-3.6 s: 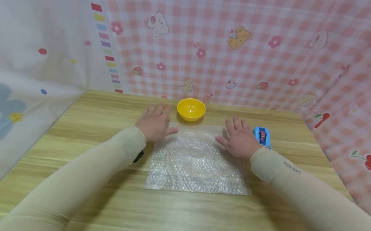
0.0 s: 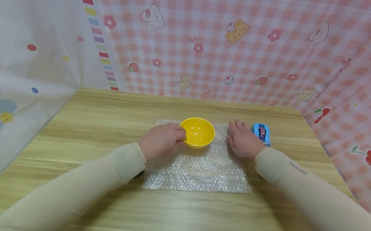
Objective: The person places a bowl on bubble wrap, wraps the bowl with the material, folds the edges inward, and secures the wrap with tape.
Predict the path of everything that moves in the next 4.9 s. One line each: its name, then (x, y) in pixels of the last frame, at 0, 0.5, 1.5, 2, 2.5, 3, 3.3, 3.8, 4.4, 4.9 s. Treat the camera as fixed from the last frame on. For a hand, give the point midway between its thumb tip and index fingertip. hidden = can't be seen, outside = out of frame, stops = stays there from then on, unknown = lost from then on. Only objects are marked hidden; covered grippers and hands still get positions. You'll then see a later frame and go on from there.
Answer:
yellow plastic bowl: (197, 132) (198, 139) stops
left hand: (184, 143) (184, 147) (184, 152) (184, 151) stops
right hand: (225, 129) (225, 128) (222, 128) (222, 127) (220, 126) (224, 124) (228, 119) (213, 124) (200, 129) (198, 134)

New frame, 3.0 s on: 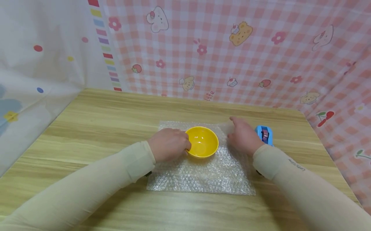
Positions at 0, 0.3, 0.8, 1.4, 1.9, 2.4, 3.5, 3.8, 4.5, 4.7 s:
left hand: (186, 151) (186, 151) (186, 151) (185, 150) (185, 150) (185, 150) (185, 151) (186, 151) (190, 148) (188, 138)
right hand: (227, 125) (231, 121) (216, 125) (203, 131) (201, 136) (199, 140) (203, 129) (205, 128) (202, 130) (202, 130)

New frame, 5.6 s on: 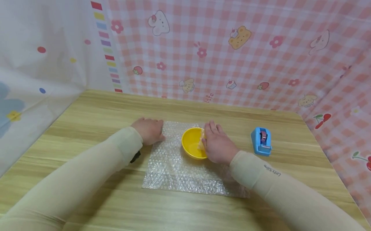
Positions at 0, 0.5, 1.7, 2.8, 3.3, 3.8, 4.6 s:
left hand: (163, 131) (163, 135) (167, 122) (186, 129) (192, 135) (195, 138) (199, 145)

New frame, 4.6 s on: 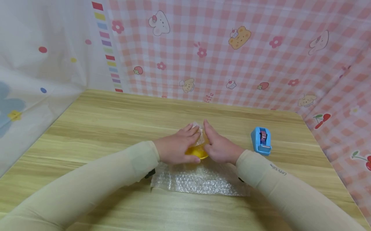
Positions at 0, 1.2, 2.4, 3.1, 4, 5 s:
right hand: (202, 131) (201, 132) (209, 137) (206, 140) (217, 145) (226, 170)

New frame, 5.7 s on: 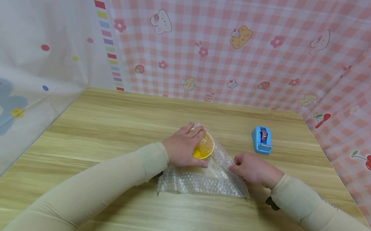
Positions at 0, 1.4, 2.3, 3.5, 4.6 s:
clear bubble wrap sheet: (201, 167) (201, 167) (199, 166) (191, 166) (187, 165)
right hand: (228, 169) (226, 155) (222, 151) (209, 140) (205, 138)

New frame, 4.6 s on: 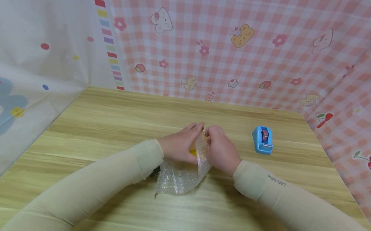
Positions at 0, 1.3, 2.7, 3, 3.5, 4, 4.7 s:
clear bubble wrap sheet: (188, 165) (187, 164) (184, 162) (183, 161) (182, 160) (181, 158) (180, 158)
left hand: (201, 141) (199, 142) (182, 144) (174, 146) (173, 150) (167, 147) (154, 159)
right hand: (206, 138) (199, 131) (193, 129) (194, 129) (196, 129) (200, 133) (199, 131)

